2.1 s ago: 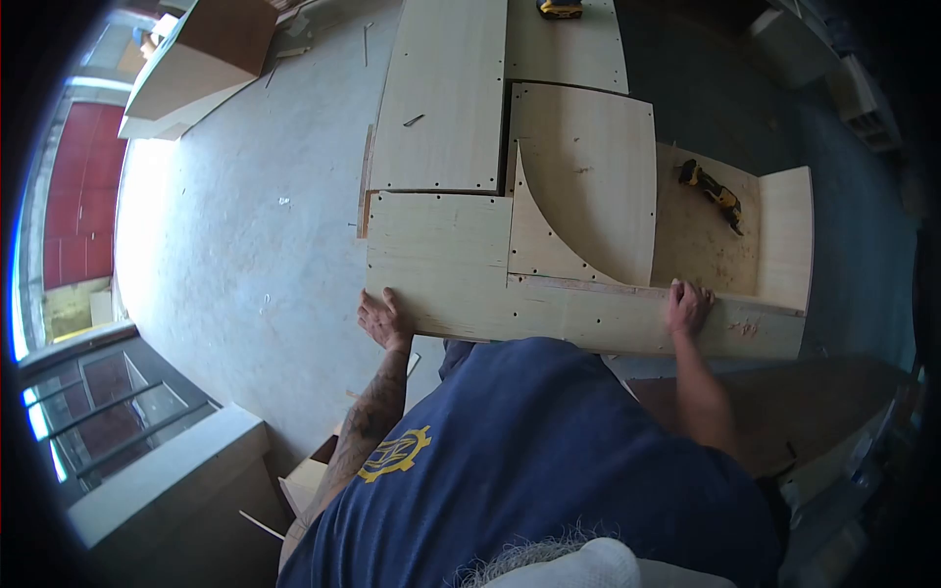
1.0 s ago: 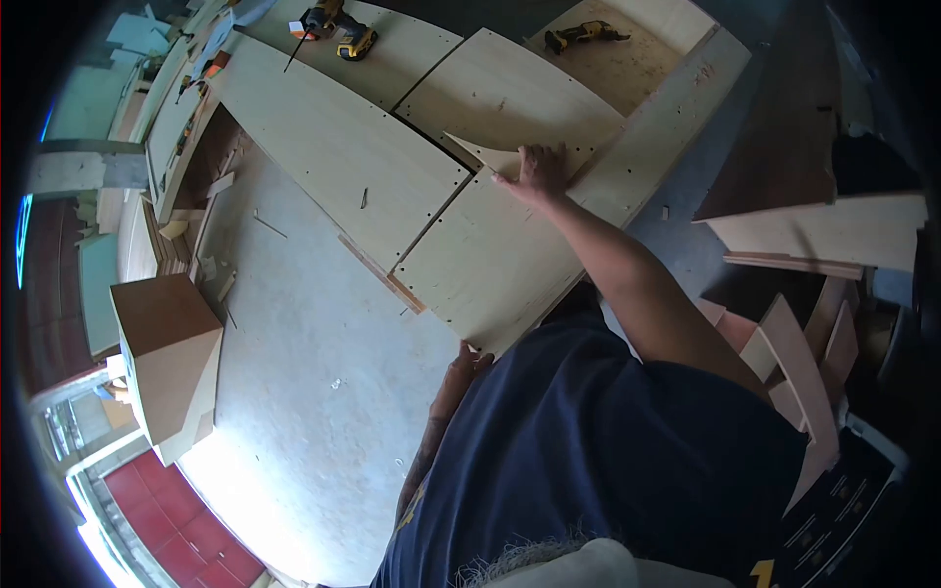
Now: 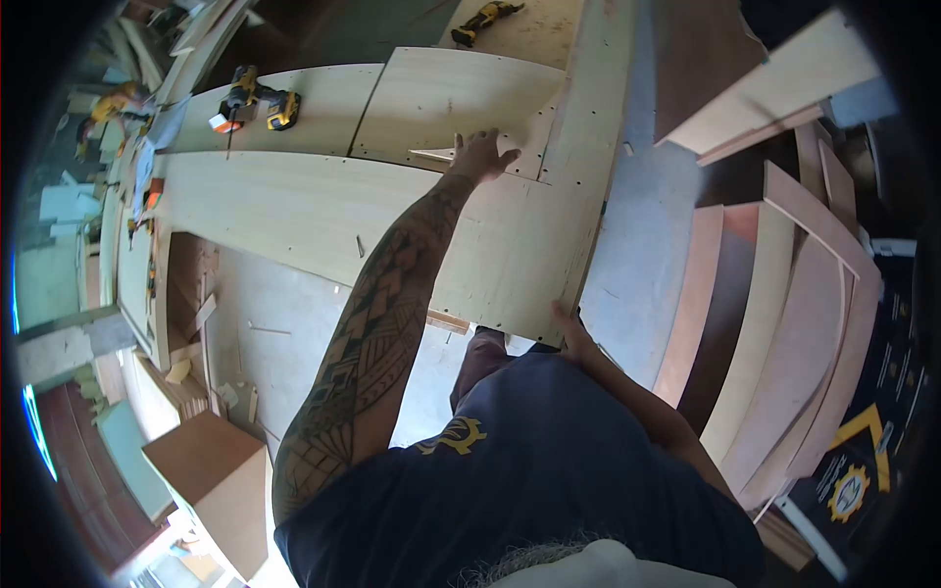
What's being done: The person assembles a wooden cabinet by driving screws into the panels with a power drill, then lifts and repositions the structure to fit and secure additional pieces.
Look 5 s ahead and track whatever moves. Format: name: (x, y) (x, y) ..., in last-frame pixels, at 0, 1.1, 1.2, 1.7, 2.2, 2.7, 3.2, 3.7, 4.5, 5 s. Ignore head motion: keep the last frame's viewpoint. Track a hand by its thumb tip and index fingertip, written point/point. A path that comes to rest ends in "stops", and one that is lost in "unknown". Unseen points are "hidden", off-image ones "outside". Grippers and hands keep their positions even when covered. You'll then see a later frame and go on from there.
plywood cabinet section with curved panel: (532, 147) (526, 180) (530, 182) (537, 174) (531, 187) (537, 182) (525, 197) (513, 212) (502, 185) (475, 226)

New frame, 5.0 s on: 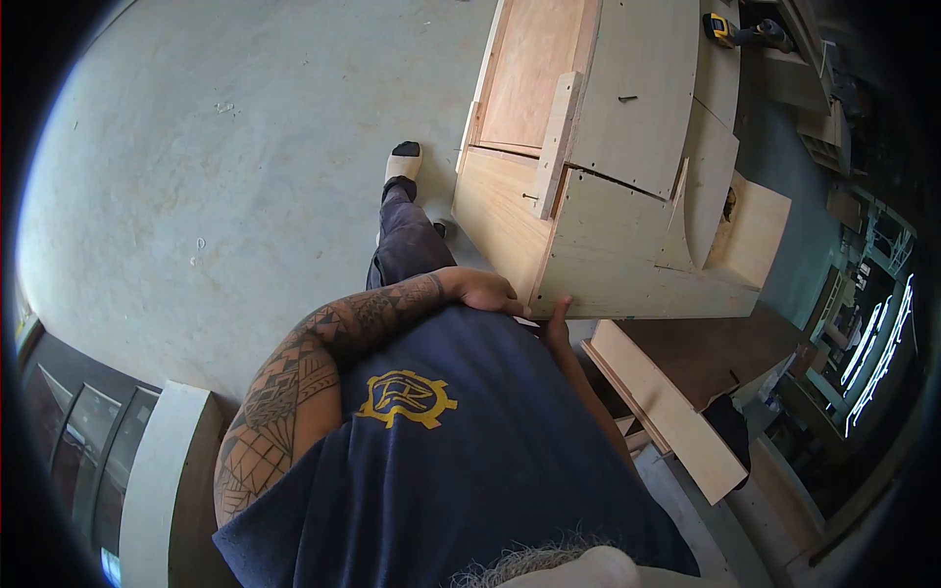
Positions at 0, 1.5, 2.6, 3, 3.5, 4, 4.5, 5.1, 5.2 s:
plywood cabinet section with curved panel: (676, 257) (673, 254) (673, 254) (674, 255) (670, 254) (664, 257) stops
left hand: (528, 310)/(511, 309) (439, 230)/(438, 241) (424, 231)/(420, 239) (426, 226)/(422, 233) (456, 208)/(449, 217) (596, 66)/(567, 49) (630, 85)/(588, 63) (621, 81)/(578, 56) (626, 82)/(583, 52)
right hand: (571, 292)/(532, 298) (570, 293)/(537, 292) (570, 294)/(526, 286) (569, 295)/(524, 289) (570, 294)/(526, 288) (583, 297)/(554, 276) (577, 295)/(534, 285) (577, 292)/(535, 292) (585, 296)/(542, 288)

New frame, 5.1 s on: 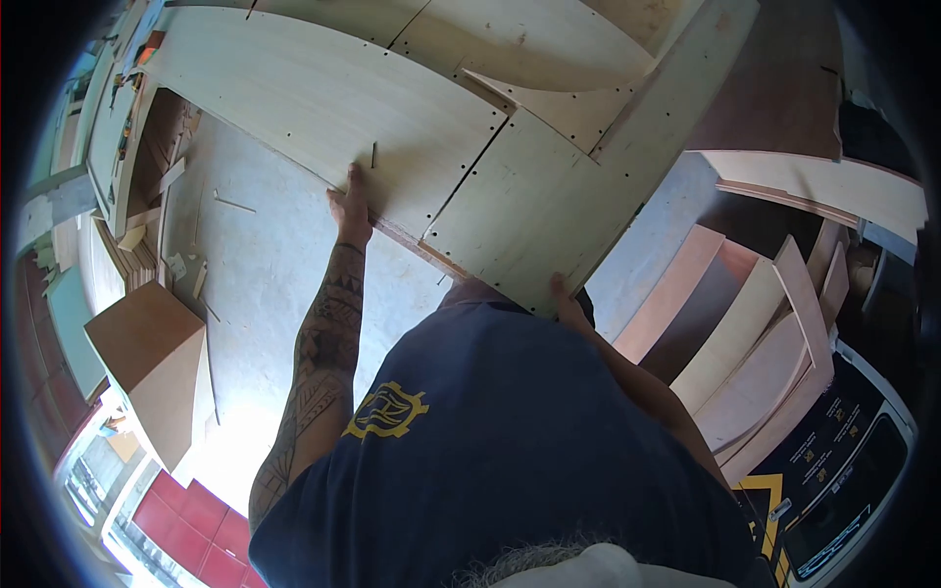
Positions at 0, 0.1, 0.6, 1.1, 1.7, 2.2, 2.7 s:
plywood cabinet section with curved panel: (591, 129) (593, 129) (597, 111) stops
left hand: (354, 160)/(341, 176) (353, 160)/(336, 174) (510, 190)/(455, 183) (499, 157)/(448, 168) (489, 154)/(443, 167) (463, 22)/(426, 56) (433, 25)/(412, 61)
right hand: (556, 269)/(555, 283) (559, 269)/(547, 282) (623, 299)/(623, 270) (723, 243)/(716, 247) (710, 111)/(710, 84) (665, 82)/(672, 33) (665, 81)/(675, 34)

